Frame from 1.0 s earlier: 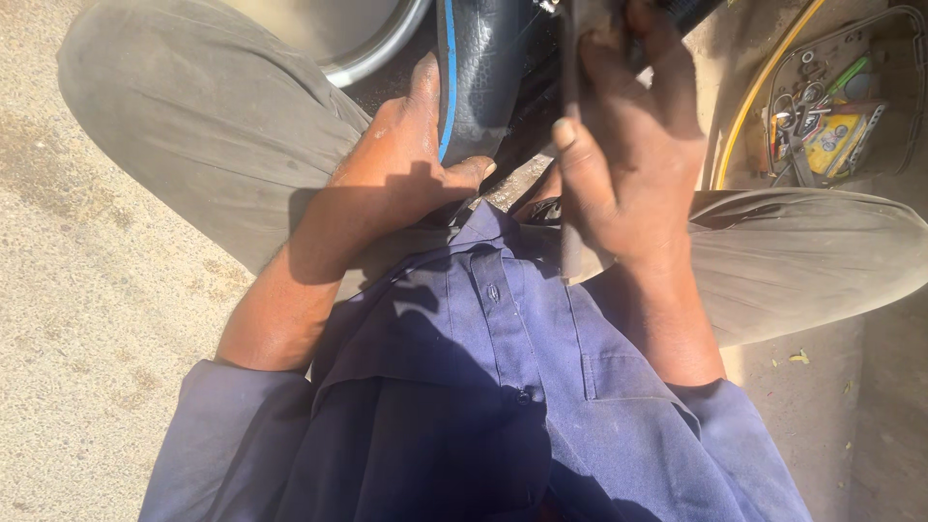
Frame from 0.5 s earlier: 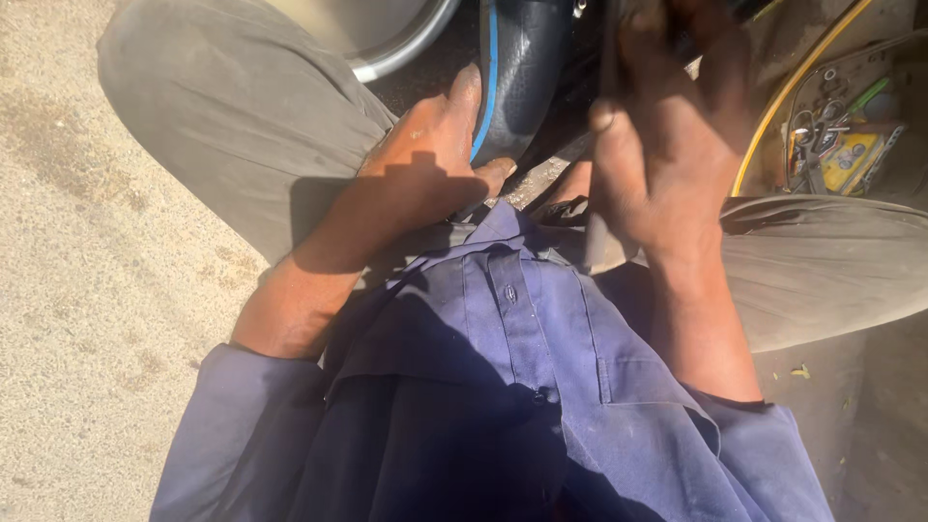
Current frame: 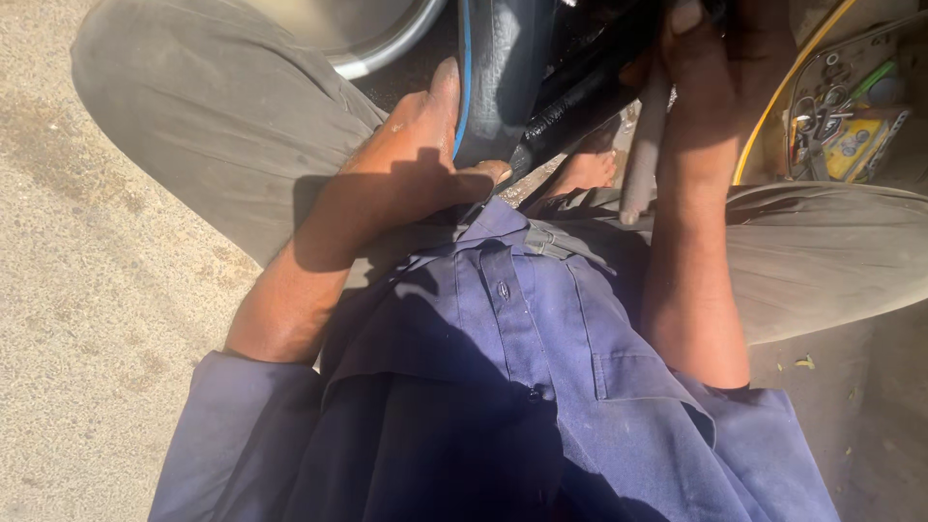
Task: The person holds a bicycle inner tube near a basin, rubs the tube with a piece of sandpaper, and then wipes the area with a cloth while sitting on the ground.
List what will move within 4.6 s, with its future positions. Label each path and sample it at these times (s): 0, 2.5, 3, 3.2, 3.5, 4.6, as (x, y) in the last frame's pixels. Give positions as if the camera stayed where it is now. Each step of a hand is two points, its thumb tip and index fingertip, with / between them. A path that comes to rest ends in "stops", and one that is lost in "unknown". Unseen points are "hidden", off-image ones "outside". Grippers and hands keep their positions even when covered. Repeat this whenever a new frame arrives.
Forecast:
black inner tube with blue stripe: (500, 75) (492, 74) (493, 62) (491, 27) (491, 67) (477, 48)
flat sandpaper block: (648, 123) hidden hidden (528, 132) (527, 122) (523, 92)
left hand: (494, 175)/(461, 88) (488, 163)/(449, 106) (490, 158)/(446, 114) (483, 159)/(453, 107) (487, 170)/(450, 93) (492, 170)/(482, 70)

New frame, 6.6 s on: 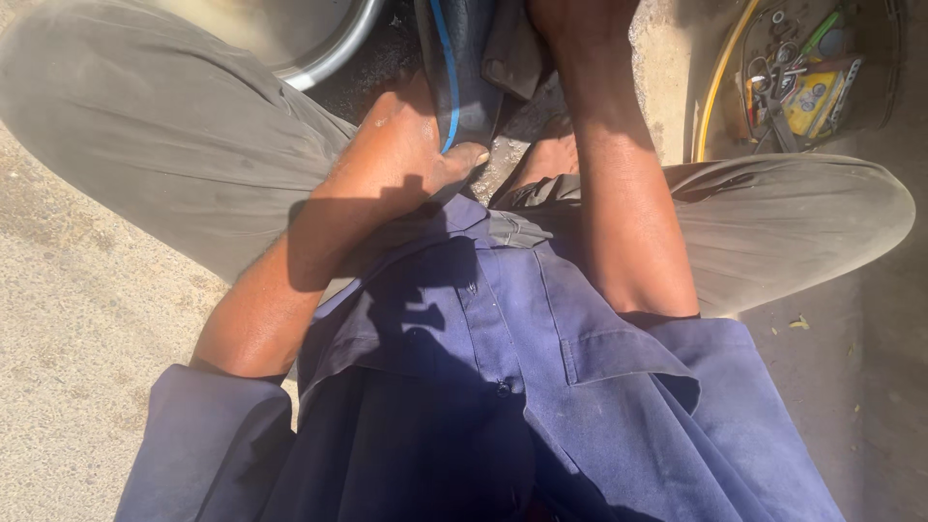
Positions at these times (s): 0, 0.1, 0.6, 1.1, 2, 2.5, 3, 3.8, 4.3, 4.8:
black inner tube with blue stripe: (461, 70) (489, 59) (469, 59) (464, 52) (454, 56) (448, 61) (438, 45) (457, 31) (446, 32) (441, 49)
flat sandpaper block: hidden (570, 101) (568, 116) (584, 108) hidden hidden hidden (541, 96) (529, 106) (559, 108)
left hand: (489, 155)/(473, 99) (490, 144)/(469, 93) (469, 153)/(456, 88) (464, 161)/(427, 112) (451, 141)/(431, 66) (450, 144)/(413, 81) (446, 144)/(393, 67) (448, 134)/(414, 78) (440, 133)/(417, 79) (459, 138)/(398, 32)

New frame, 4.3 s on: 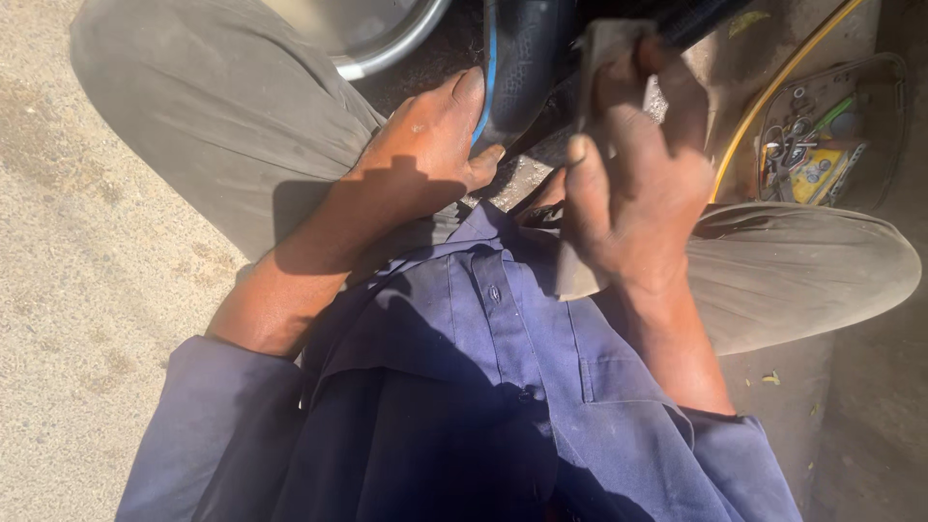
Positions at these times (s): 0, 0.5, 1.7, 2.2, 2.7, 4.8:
black inner tube with blue stripe: (521, 65) (513, 80) (526, 55) (511, 52) (498, 63) (507, 65)
flat sandpaper block: (600, 145) (611, 151) hidden (586, 55) (579, 81) (621, 90)
left hand: (496, 155)/(483, 102) (514, 162)/(476, 58) (492, 125)/(470, 89) (480, 145)/(456, 103) (472, 145)/(441, 94) (501, 160)/(460, 114)
right hand: (576, 126)/(601, 71) (617, 92)/(602, 53) unknown

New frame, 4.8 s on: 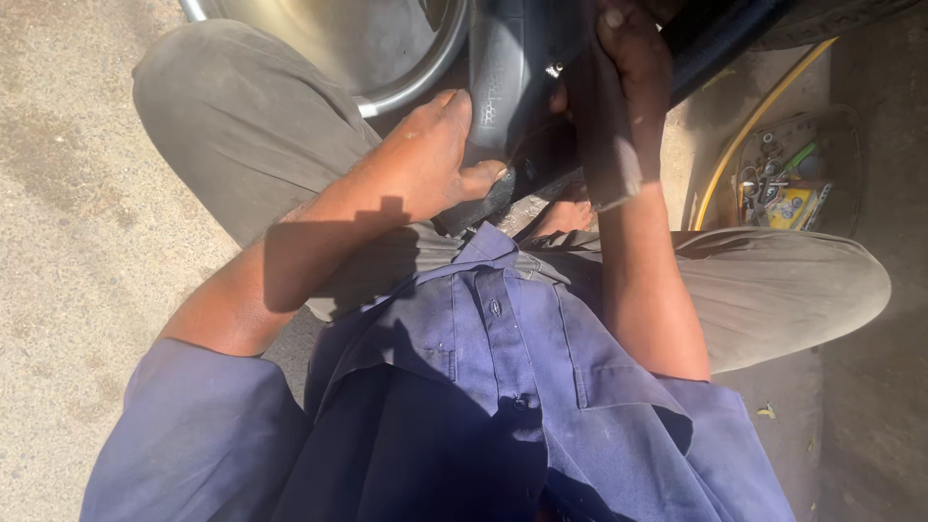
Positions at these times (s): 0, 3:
left hand: (494, 171)/(457, 131) (475, 174)/(474, 149)

